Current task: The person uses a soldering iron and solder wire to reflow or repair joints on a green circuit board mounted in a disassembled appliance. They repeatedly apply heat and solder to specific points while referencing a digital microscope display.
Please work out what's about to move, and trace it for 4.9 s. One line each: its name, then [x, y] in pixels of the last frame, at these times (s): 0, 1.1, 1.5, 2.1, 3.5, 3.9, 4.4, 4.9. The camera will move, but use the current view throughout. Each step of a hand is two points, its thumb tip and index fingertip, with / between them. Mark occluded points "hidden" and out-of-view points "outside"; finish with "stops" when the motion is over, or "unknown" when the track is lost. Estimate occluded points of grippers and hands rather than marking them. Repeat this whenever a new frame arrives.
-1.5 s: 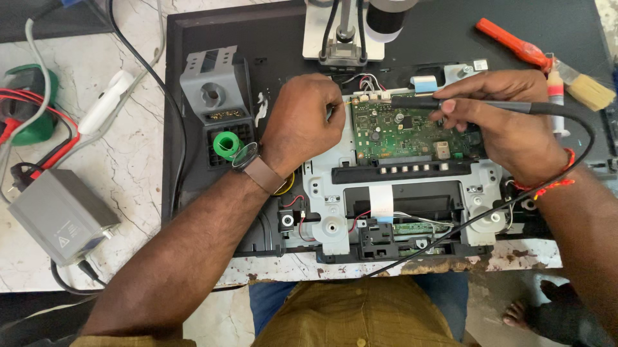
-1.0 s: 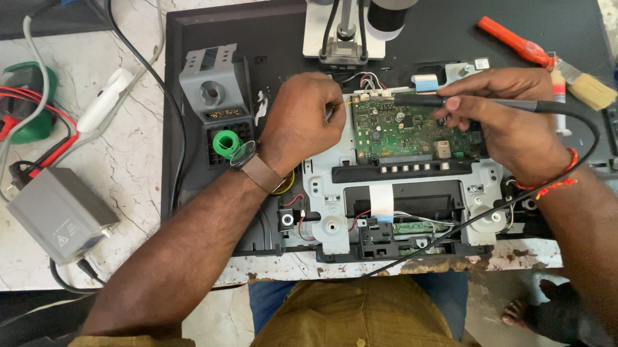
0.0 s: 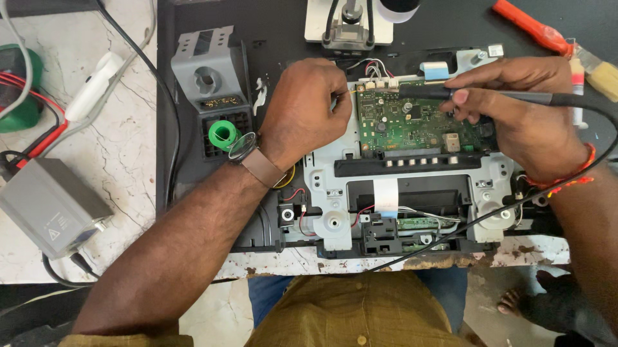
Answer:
grey and black soldering iron: [483, 95] [483, 93] [484, 92] [484, 92] [493, 87] [496, 85] [501, 86] [493, 90]
right hand: [460, 95]/[454, 89] [460, 90]/[457, 89] [461, 90]/[457, 90] [458, 89]/[456, 87] [473, 80]/[464, 75] [480, 83]/[469, 75] [481, 81]/[469, 74] [472, 84]/[460, 77]

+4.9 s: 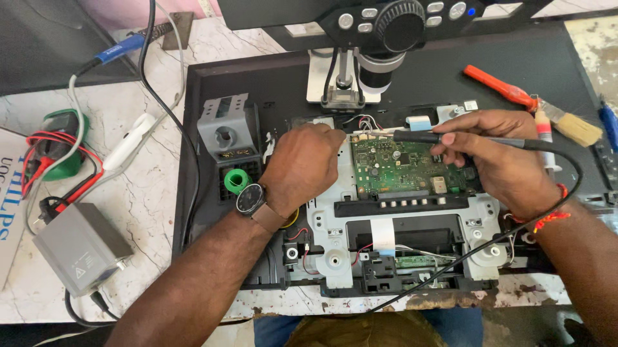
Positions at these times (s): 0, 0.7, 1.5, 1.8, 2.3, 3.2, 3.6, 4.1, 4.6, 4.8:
grey and black soldering iron: [468, 141] [471, 141] [481, 150] [477, 147] [477, 146] [471, 153] [466, 151] stops
left hand: [331, 149]/[332, 148] [335, 137]/[344, 131] [345, 140]/[345, 138] [345, 141]/[346, 139] [345, 142]/[345, 140] [346, 142]/[344, 141] stops
right hand: [450, 136]/[440, 130] [458, 140]/[450, 135] [472, 155]/[458, 144] [466, 151]/[451, 137] [465, 148]/[456, 138] [455, 159]/[451, 150] [445, 155]/[444, 148] [441, 151]/[441, 144] stops

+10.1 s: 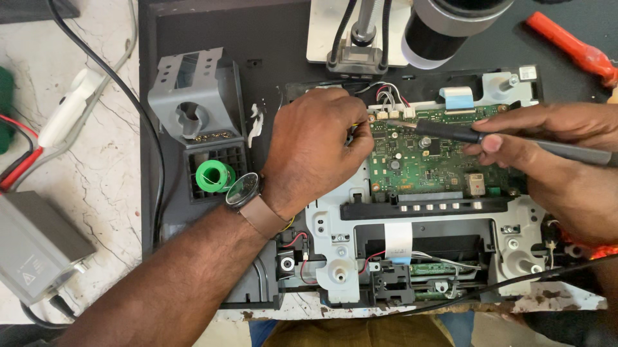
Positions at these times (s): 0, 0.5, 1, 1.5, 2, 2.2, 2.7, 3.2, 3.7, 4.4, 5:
right hand: [484, 143]/[474, 132] [489, 138]/[482, 129] [487, 133]/[473, 120] [494, 146]/[482, 133] [490, 144]/[485, 134] [491, 143]/[487, 134] [482, 134]/[461, 122] [489, 134]/[473, 123] [489, 127]/[477, 121] [506, 137]/[490, 126] [492, 137]/[486, 130]

